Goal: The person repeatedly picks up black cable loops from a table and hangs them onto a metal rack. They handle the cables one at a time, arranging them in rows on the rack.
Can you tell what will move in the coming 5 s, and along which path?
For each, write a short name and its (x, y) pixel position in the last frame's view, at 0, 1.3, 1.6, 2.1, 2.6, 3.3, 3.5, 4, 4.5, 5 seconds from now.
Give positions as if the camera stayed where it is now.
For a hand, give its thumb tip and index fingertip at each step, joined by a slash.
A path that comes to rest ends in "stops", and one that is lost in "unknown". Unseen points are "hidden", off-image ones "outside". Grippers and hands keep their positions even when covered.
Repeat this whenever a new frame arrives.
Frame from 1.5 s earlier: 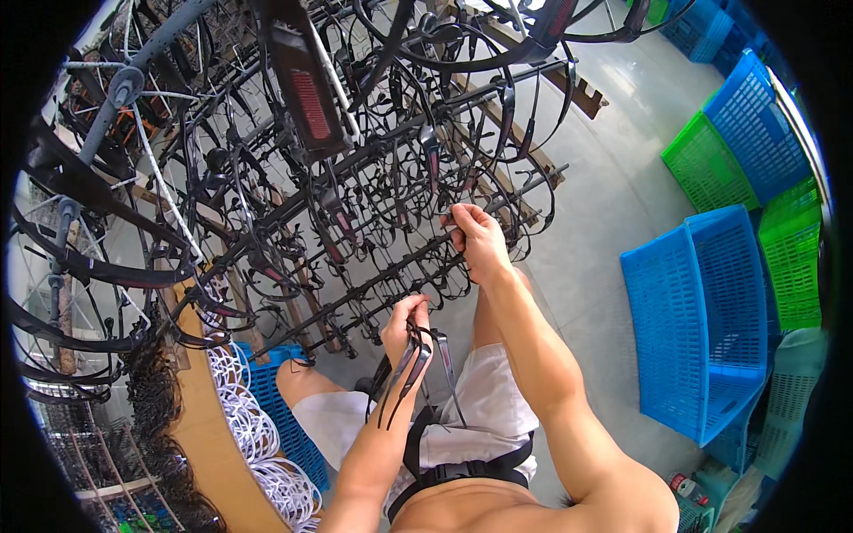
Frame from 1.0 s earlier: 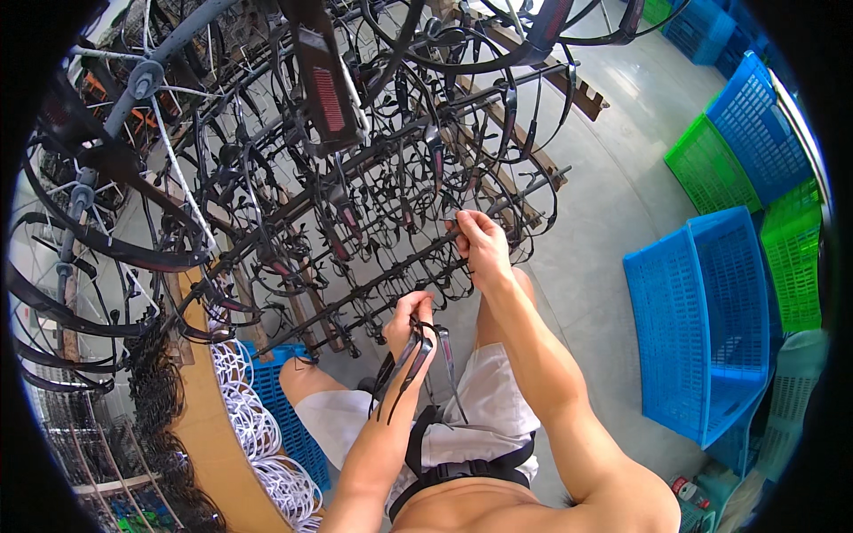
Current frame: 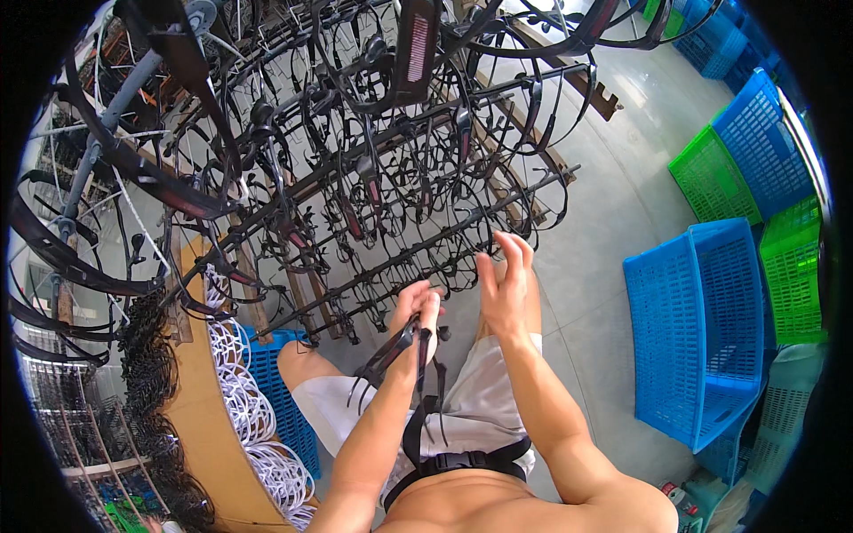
black cable loop: (433, 373) (424, 251) (424, 252) (431, 273) (410, 280) hidden hidden hidden hidden hidden
black cable loop: hidden hidden hidden hidden (386, 372) (422, 318) (391, 276) (389, 270) (395, 287) (354, 308)
small bunch of black cable loops: (392, 354) (367, 379) (366, 376) (364, 365) (337, 381) (338, 404) (353, 395) (344, 390) (337, 383) (347, 394)
left hand: (433, 295)/(429, 284) (392, 317)/(388, 311) (391, 314)/(388, 309) (388, 302)/(386, 299) (354, 344)/(380, 315) (357, 344)/(348, 328) (365, 332)/(359, 325) (353, 322)/(354, 319) (351, 316)/(351, 311) (337, 371)/(345, 336)
right hand: (486, 254)/(500, 235) (428, 233)/(420, 237) (429, 236)/(419, 237) (434, 274)/(431, 263) (394, 365)/(385, 355) (435, 303)/(436, 299) (389, 265)/(391, 267) (388, 274)/(386, 266) (392, 292)/(395, 277) (369, 387)/(366, 378)

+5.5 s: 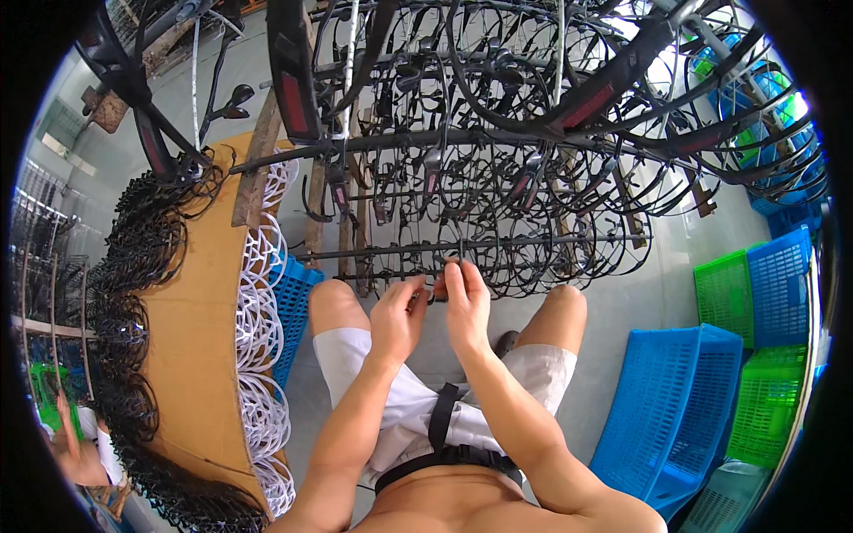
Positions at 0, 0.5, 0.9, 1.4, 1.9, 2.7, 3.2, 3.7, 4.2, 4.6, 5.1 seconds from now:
small bunch of black cable loops: (440, 277) (432, 263) (431, 262) (441, 269) (451, 271) hidden hidden hidden hidden hidden hidden
bunch of black cable loops: hidden hidden hidden hidden hidden (191, 268) (251, 335) (321, 356) (292, 381) (339, 354) (337, 352)
black cable loop: hidden hidden hidden hidden hidden hidden hidden (381, 348) (429, 330) (383, 267) (384, 268)
left hand: (422, 294)/(421, 278) (426, 298)/(426, 291) (426, 296)/(425, 290) (428, 287)/(426, 281) (363, 289)/(361, 286) (219, 283)/(188, 273) (247, 346)/(249, 328) (306, 353)/(310, 338) (338, 344)/(338, 347) (374, 305)/(371, 291) (370, 299)/(367, 287)
right hand: (453, 265)/(443, 263) (437, 231)/(427, 239) (434, 233)/(424, 243) (439, 278)/(436, 269) (453, 275)/(451, 262) (411, 303)/(417, 274) (270, 318)/(265, 316) (396, 318)/(379, 326) (458, 298)/(442, 304) (391, 240)/(381, 252) (384, 254)/(378, 253)

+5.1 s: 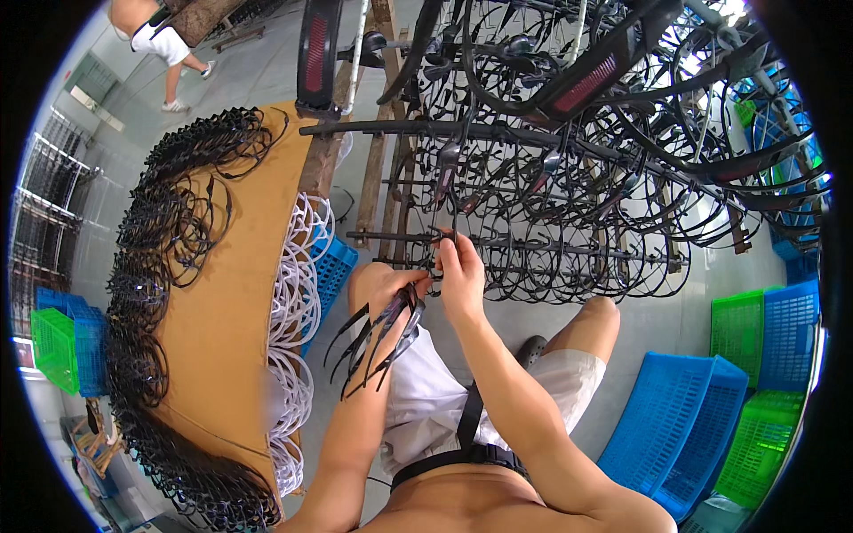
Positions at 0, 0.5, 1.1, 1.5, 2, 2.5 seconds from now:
bunch of black cable loops: (378, 336) (370, 314) (211, 193) (236, 138) (241, 186) (203, 338)
left hand: (421, 286)/(420, 273) (430, 270)/(426, 267) (259, 151)/(253, 150) (295, 125)/(290, 138) (309, 161)/(308, 166) (210, 308)/(219, 321)
right hand: (446, 242)/(437, 239) (435, 278)/(438, 256) (746, 254)/(757, 234) (730, 219)/(735, 212) (740, 244)/(737, 233) (736, 239)/(737, 225)

